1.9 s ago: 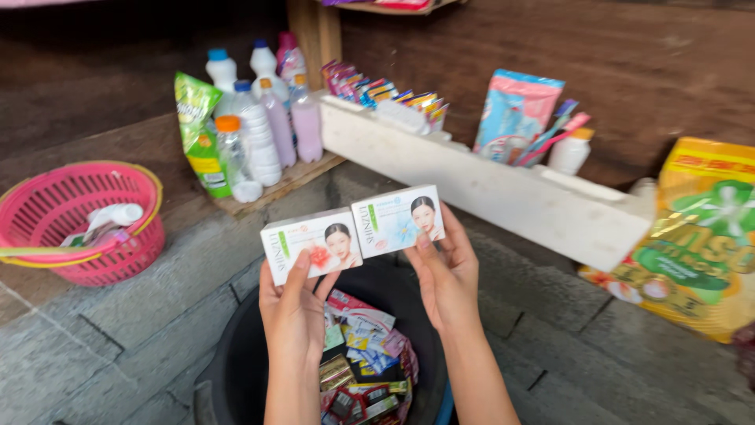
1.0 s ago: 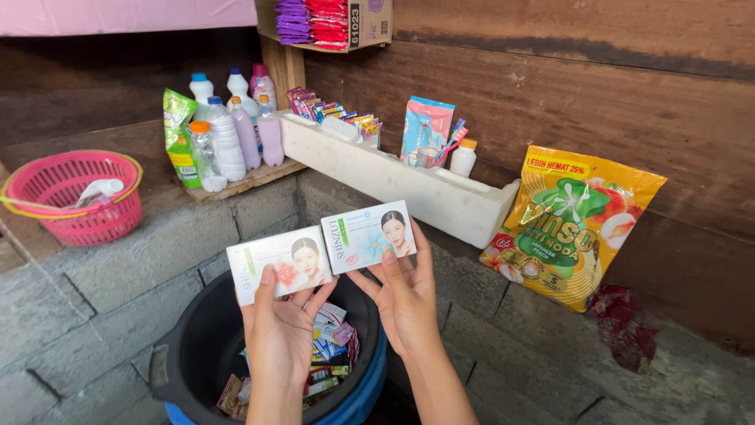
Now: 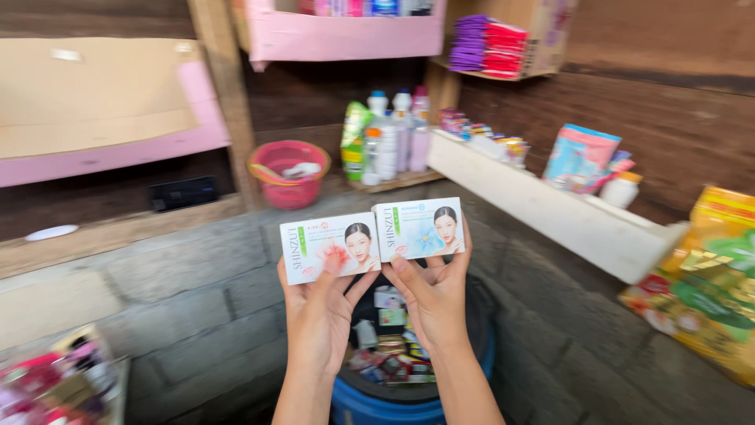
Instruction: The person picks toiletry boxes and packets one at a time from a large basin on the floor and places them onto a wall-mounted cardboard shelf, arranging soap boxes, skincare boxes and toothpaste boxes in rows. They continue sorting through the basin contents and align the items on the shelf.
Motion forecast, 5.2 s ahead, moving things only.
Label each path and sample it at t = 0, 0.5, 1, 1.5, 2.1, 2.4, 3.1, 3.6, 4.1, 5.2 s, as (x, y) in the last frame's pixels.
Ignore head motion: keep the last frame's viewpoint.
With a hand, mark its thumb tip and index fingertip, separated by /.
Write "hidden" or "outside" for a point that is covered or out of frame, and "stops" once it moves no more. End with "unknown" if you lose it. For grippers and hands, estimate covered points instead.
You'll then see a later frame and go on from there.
white Shinzui soap box with blue flower: (419, 229) (214, 262) (74, 323) (68, 301) (150, 221) (169, 209) (131, 185) (24, 154) outside outside
white Shinzui soap box with red flower: (330, 247) (78, 306) outside outside (57, 256) (85, 241) (42, 215) outside outside outside
left hand: (331, 259)/(308, 240) (94, 334)/(49, 298) outside outside (78, 268)/(38, 261) (106, 250)/(72, 246) (67, 223)/(24, 221) outside outside outside
right hand: (396, 262)/(450, 213) (182, 306)/(255, 236) (20, 383)/(116, 288) (25, 350)/(102, 271) (132, 243)/(175, 201) (161, 225)/(191, 198) (123, 204)/(157, 172) (38, 165)/(61, 139) outside outside

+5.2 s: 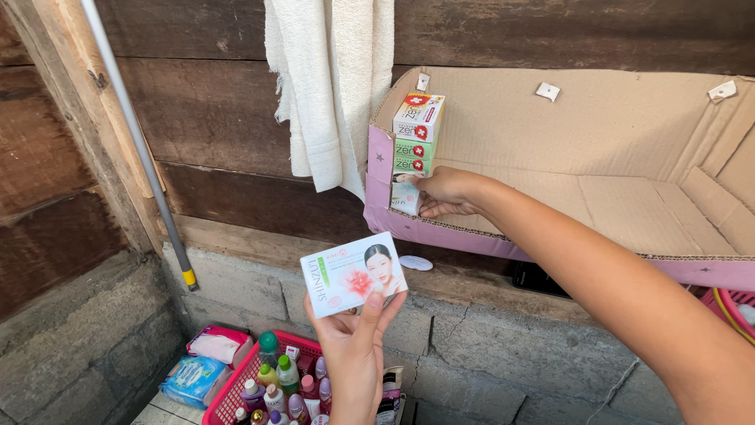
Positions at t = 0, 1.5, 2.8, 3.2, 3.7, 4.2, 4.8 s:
white Shinzui soap box with red flower: (353, 274) (524, 221) (410, 177) (403, 178) (406, 176) stops
left hand: (376, 293)/(337, 272) (510, 251)/(465, 205) (419, 258)/(411, 236) (404, 261)/(404, 240) (419, 257)/(421, 244) (443, 261)/(444, 247) (515, 277)/(510, 259)
right hand: (410, 179)/(414, 199) (550, 239)/(529, 223) (426, 156)/(423, 171) (414, 168)/(408, 179) (411, 180)/(414, 196) (415, 190)/(435, 175) (476, 211)/(472, 188)

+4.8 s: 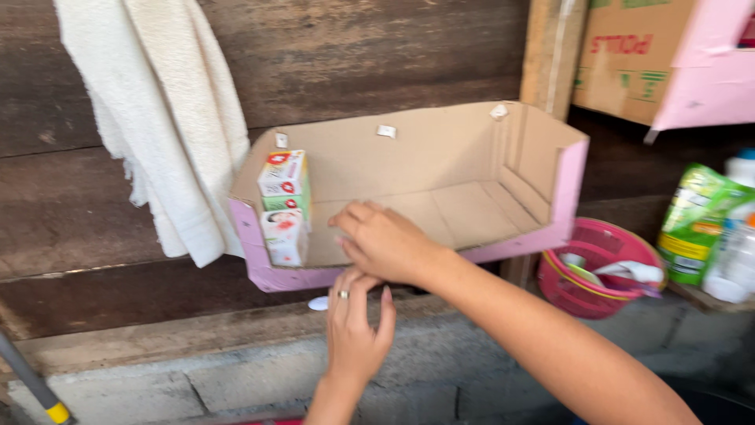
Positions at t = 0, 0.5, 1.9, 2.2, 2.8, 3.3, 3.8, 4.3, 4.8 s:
left hand: (386, 291)/(377, 277) (539, 295)/(509, 311) outside outside outside outside outside outside outside
right hand: (342, 244)/(335, 226) (553, 244)/(555, 235) outside outside outside outside outside outside outside

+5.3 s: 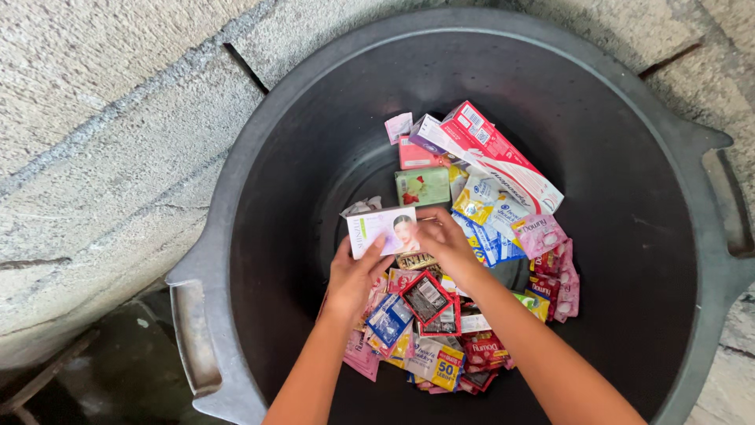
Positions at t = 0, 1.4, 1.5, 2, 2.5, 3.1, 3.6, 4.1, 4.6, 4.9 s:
white Shinzui soap box with purple flower: (383, 233) (366, 222) (363, 222) (365, 303) hidden hidden hidden hidden hidden hidden
green Zen soap box: (422, 187) (450, 197) (460, 206) (523, 288) outside hidden hidden hidden hidden hidden
left hand: (379, 241)/(372, 231) (362, 232)/(353, 222) (357, 231)/(350, 220) (346, 323)/(344, 277) unknown
right hand: (414, 228)/(413, 219) (486, 189)/(465, 177) (511, 192)/(474, 187) (545, 328)/(541, 280) unknown

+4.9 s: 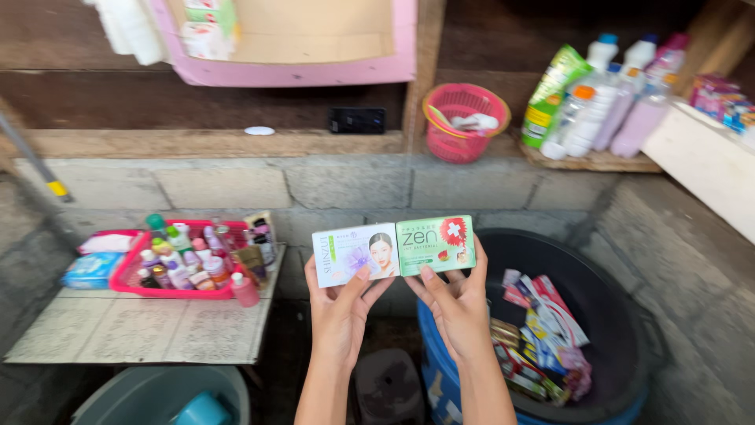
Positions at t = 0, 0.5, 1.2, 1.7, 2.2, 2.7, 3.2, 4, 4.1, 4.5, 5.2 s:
white Shinzui soap box with purple flower: (355, 254) (183, 220) (113, 164) (137, 109) (167, 66) (172, 67) (172, 78) (175, 84) (181, 82) (196, 76) (221, 74)
green Zen soap box: (435, 244) (272, 196) (191, 128) (215, 58) outside outside outside outside stops
left hand: (363, 269)/(334, 245) (188, 234)/(177, 218) (109, 182)/(125, 174) (131, 121)/(138, 118) (163, 73)/(164, 76) (167, 72)/(167, 74) (169, 85)/(170, 87) (173, 92)/(174, 92) (179, 91)/(177, 91) (197, 83)/(192, 87) (203, 90)/(222, 94)
right hand: (427, 272)/(461, 231) (280, 221)/(312, 184) (217, 153)/(241, 125) (238, 70)/(255, 62) outside outside outside outside outside (215, 53)/(211, 21) (251, 88)/(260, 71)

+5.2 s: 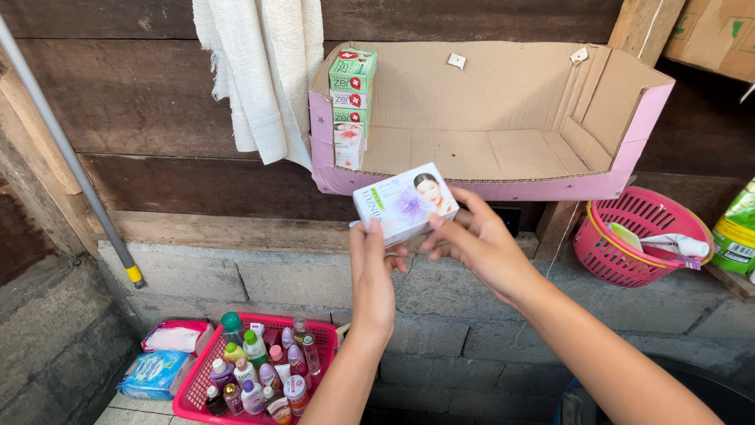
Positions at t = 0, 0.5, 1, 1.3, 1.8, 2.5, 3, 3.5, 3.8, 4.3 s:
white Shinzui soap box with purple flower: (405, 203) (405, 173) (371, 123) (357, 121) (348, 126) stops
left hand: (372, 221)/(387, 220) (409, 202)/(392, 201) (377, 207)/(361, 189) (364, 204)/(346, 177) (382, 187)/(374, 145) (379, 187)/(367, 149) (393, 202)/(385, 158) (374, 206)/(377, 163) (373, 207)/(376, 158) (361, 187)/(364, 145)
right hand: (439, 220)/(437, 191) (434, 178)/(419, 190) (390, 113)/(385, 129) (371, 109)/(369, 125) (360, 115)/(353, 129) (372, 137)/(362, 128) (381, 152)/(375, 142) (396, 159)/(389, 128) (382, 155)/(380, 116) (363, 139)/(356, 113)

